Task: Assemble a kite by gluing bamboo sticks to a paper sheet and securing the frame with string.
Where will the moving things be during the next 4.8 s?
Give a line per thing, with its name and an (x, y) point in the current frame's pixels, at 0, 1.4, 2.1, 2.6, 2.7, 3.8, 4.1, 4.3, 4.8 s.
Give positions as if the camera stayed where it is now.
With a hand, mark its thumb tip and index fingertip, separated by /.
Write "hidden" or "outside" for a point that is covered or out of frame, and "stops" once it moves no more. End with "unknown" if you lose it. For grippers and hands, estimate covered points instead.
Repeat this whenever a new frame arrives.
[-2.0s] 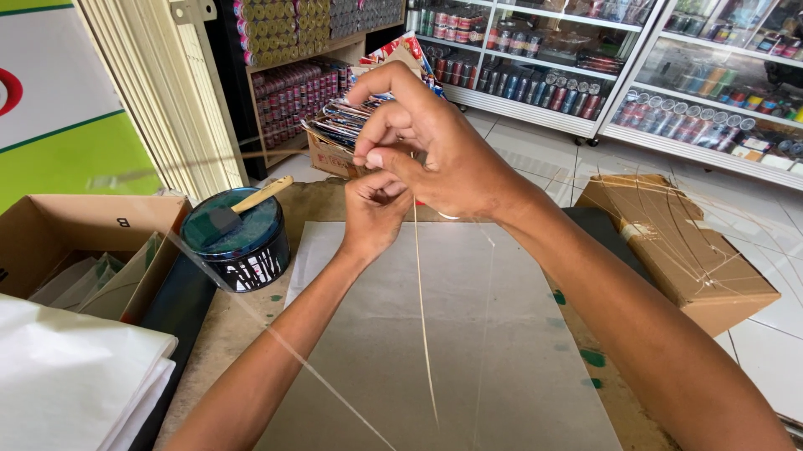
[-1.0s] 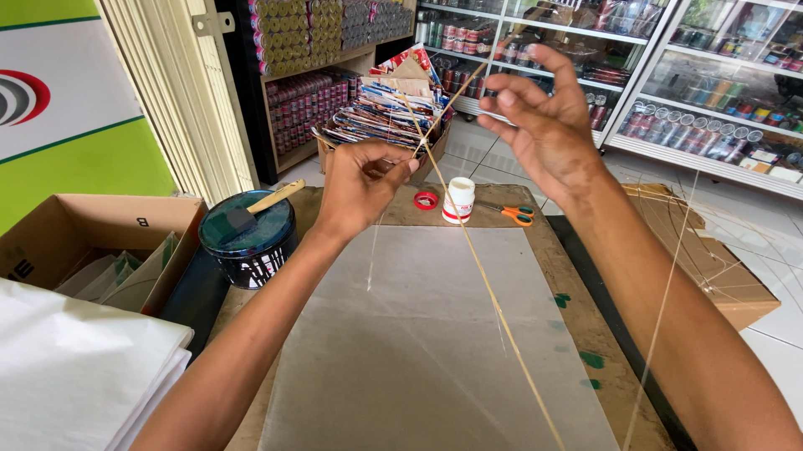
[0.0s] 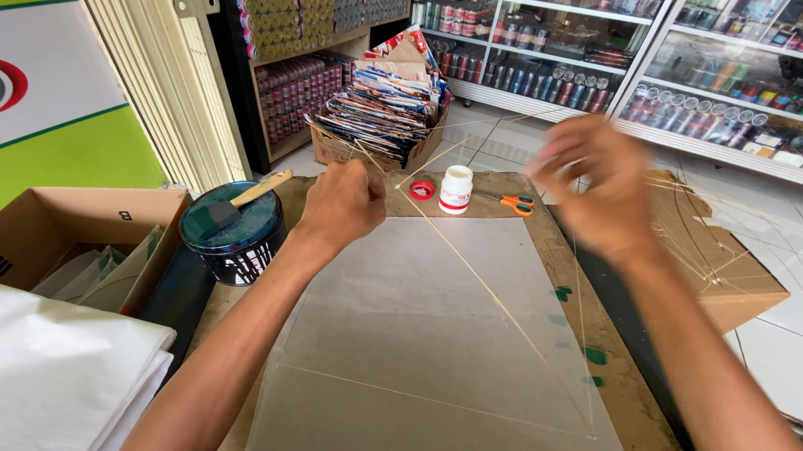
bamboo kite frame with string: (439, 234) (422, 263) (425, 274) (427, 275) (426, 274) (424, 282) stops
left hand: (363, 205)/(380, 210) (371, 250)/(377, 255) (378, 263)/(377, 259) (381, 257)/(380, 258) (383, 258)/(383, 255) (375, 263)/(386, 255) stops
right hand: (525, 170)/(547, 142) (461, 299)/(449, 281) (459, 306)/(448, 289) (461, 302)/(447, 284) (464, 300)/(448, 284) (461, 307)/(448, 291) stops

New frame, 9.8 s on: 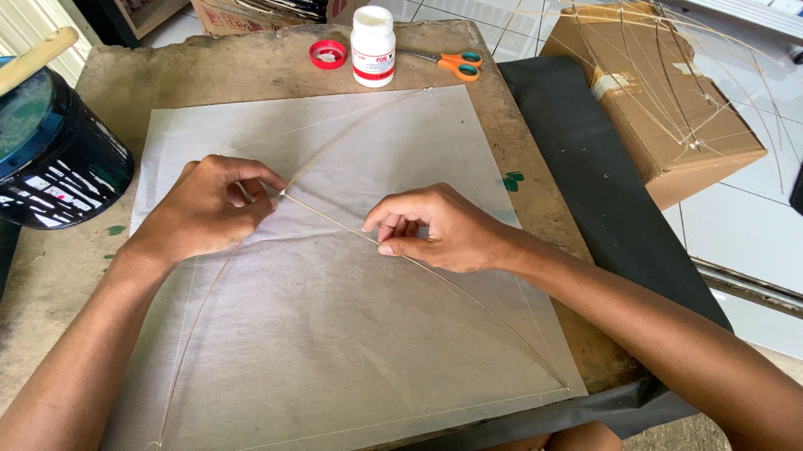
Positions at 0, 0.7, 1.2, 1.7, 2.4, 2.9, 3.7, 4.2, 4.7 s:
right hand: (381, 251)/(364, 234) (381, 250)/(365, 236) (379, 254)/(365, 237) (381, 253)/(363, 230) (381, 254)/(361, 234) (381, 253)/(361, 232) (381, 250)/(354, 221) stops

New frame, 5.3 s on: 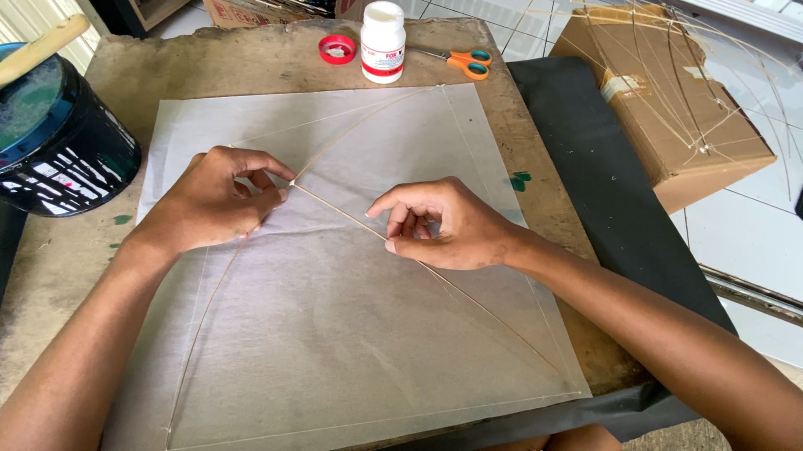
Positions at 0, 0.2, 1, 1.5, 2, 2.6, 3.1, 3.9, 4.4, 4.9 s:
right hand: (395, 246)/(368, 219) (390, 245)/(368, 224) (393, 245)/(369, 227) (396, 253)/(373, 230) (397, 255)/(372, 233) stops

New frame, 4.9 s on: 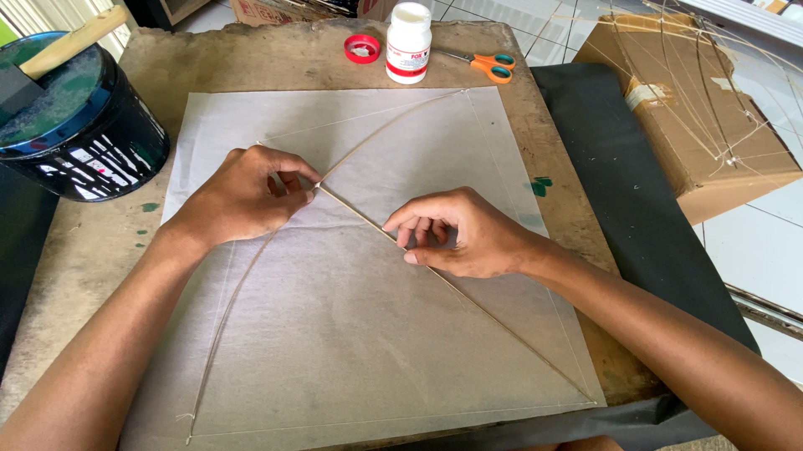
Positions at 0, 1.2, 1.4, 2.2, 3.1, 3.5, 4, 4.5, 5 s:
bamboo kite frame with string: (364, 218) (364, 221) (364, 220) (368, 219) (370, 212) (364, 203) (361, 193) (353, 195) (352, 194)
left hand: (301, 198)/(320, 187) (302, 199)/(320, 186) (303, 198)/(319, 185) (334, 193)/(319, 179) (383, 255)/(391, 257) (374, 261)/(375, 258) (379, 274)/(374, 261) (381, 276)/(372, 261) (386, 289)/(385, 255)
right hand: (413, 255)/(390, 235) (427, 270)/(382, 228) (427, 269)/(385, 227) (426, 262)/(396, 243) (442, 268)/(424, 262) (453, 262)/(423, 259) (471, 253)/(426, 262) (480, 256)/(432, 268) (493, 254)/(436, 268)

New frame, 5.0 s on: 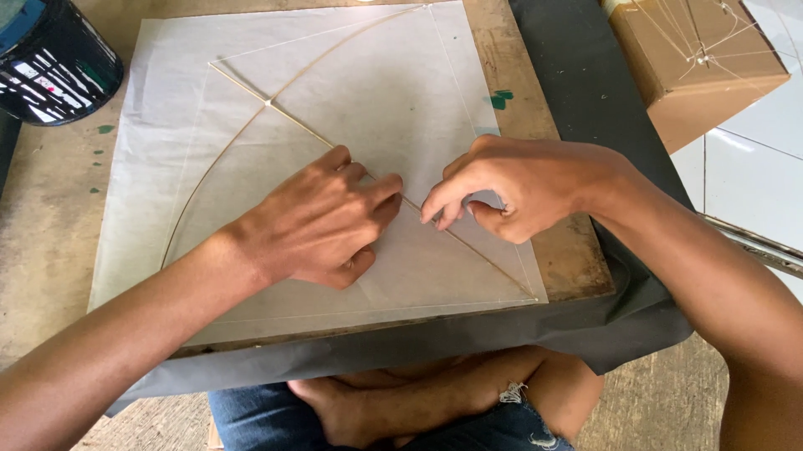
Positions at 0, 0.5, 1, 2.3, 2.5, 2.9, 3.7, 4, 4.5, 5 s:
bamboo kite frame with string: (326, 143) (319, 142) (322, 140) (321, 136) (319, 135) (311, 132) (312, 129) (314, 129) (315, 131) (309, 135)
left hand: (370, 245)/(369, 210) (376, 257)/(379, 223) (387, 265)/(394, 221) (385, 272)/(386, 234) (384, 271)/(385, 236) (376, 272)/(387, 231) (379, 275)/(411, 223) (377, 275)/(401, 229) (377, 271)/(399, 232) (371, 272)/(410, 222)
right hand: (482, 203)/(421, 221) (467, 243)/(426, 232) (463, 255)/(437, 241) (504, 277)/(475, 253) (501, 278)/(471, 256) (493, 281)/(471, 260) (503, 292)/(479, 259) (509, 296)/(476, 255) (505, 291)/(478, 257) (506, 278)/(477, 248)

